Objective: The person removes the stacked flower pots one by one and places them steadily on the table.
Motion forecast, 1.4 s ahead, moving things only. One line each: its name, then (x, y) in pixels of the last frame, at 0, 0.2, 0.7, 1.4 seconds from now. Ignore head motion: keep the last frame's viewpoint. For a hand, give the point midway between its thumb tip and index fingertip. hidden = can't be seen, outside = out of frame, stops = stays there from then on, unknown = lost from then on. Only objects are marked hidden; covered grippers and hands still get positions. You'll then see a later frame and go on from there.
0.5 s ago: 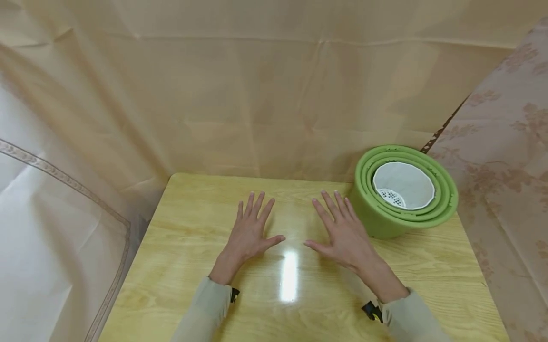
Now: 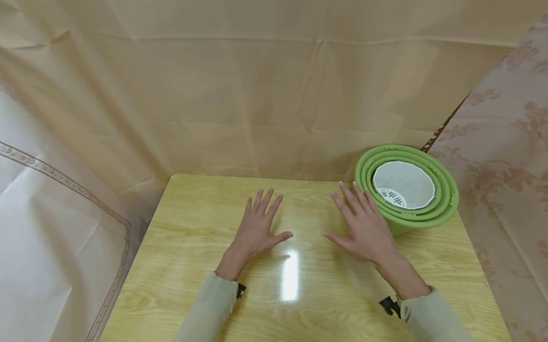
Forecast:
left hand: (288, 215) (291, 213) (301, 212) (315, 207)
right hand: (330, 212) (335, 209) (351, 201) (367, 198)

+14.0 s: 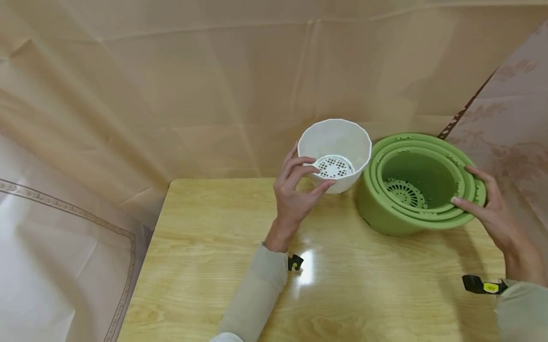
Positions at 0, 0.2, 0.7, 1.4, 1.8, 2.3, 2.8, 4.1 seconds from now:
small white flower pot: (334, 155) (326, 155) (310, 157) (288, 159) (280, 162) (265, 170) (252, 173) (231, 183)
left hand: (326, 178) (320, 178) (305, 179) (288, 180) (280, 183) (266, 188) (255, 193) (235, 199)

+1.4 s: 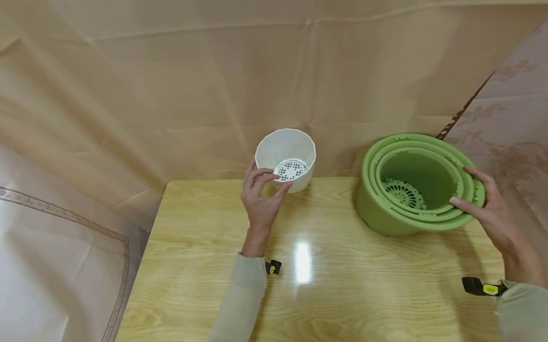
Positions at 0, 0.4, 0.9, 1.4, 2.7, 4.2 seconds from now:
small white flower pot: (286, 160) (278, 163) (263, 171) (250, 174) (228, 184) (215, 186)
left hand: (286, 181) (278, 185) (264, 189) (253, 194) (233, 201) (221, 202)

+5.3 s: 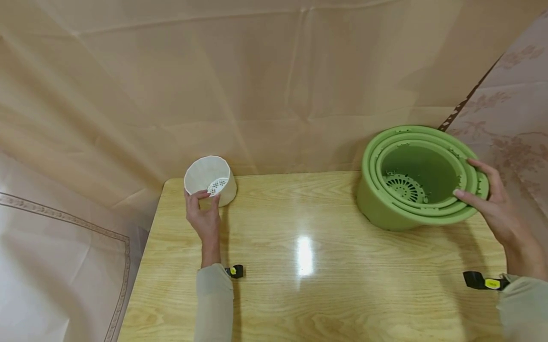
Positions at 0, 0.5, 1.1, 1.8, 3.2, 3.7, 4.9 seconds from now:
left hand: (214, 196) (213, 195) (211, 191) (215, 184) (235, 182) (242, 181) (278, 181)

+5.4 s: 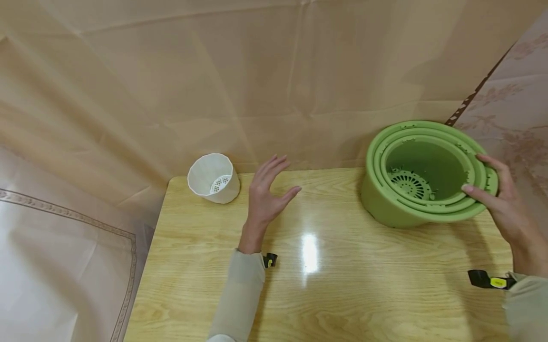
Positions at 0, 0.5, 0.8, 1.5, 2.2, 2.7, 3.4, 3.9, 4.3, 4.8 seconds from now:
left hand: (296, 176) (303, 175) (309, 176) (323, 179) (332, 182) (339, 185) (353, 187) (367, 187) (377, 190) (387, 193)

